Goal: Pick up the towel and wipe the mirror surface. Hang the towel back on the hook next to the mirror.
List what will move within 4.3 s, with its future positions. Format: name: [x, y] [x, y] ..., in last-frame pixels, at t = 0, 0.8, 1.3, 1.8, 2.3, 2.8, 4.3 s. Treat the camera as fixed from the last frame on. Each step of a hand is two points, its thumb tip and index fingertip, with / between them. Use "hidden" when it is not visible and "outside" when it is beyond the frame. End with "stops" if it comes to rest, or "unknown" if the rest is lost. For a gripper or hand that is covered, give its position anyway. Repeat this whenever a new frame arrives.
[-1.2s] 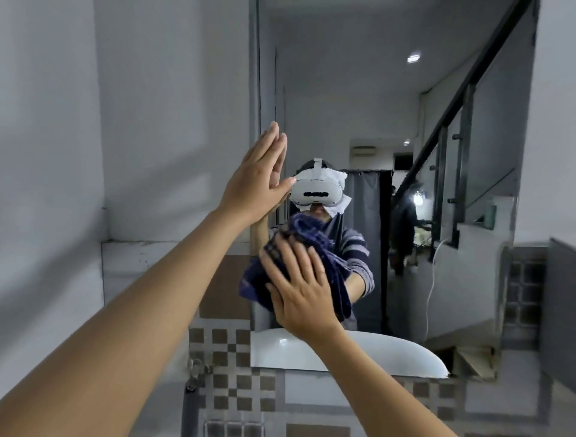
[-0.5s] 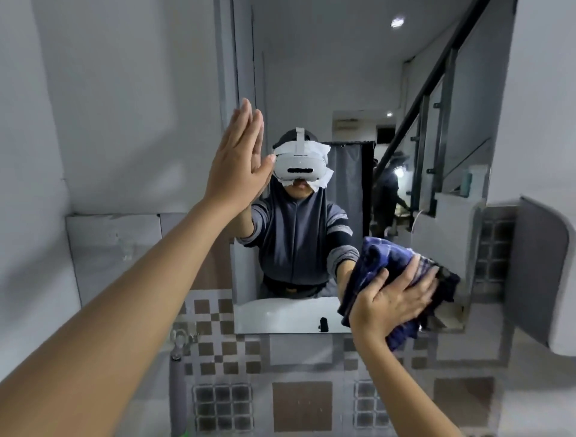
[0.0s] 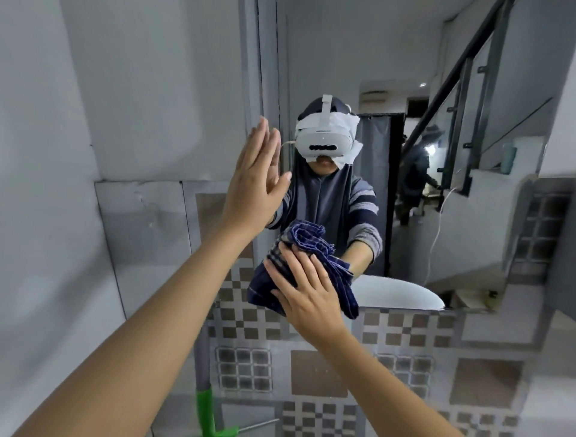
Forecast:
dark blue plaid towel: [304, 272] [459, 301] [474, 313] [430, 393] outside outside [139, 245]
left hand: [287, 169]/[274, 125] [412, 298]/[402, 294] [443, 290]/[436, 275] [420, 324]/[433, 311] [380, 392]/[396, 377] outside [115, 200]/[122, 194]
right hand: [279, 282]/[274, 255] [432, 298]/[443, 270] [472, 312]/[488, 284] [445, 342]/[427, 318] [412, 389]/[410, 394] [365, 375]/[363, 380] [168, 202]/[165, 199]

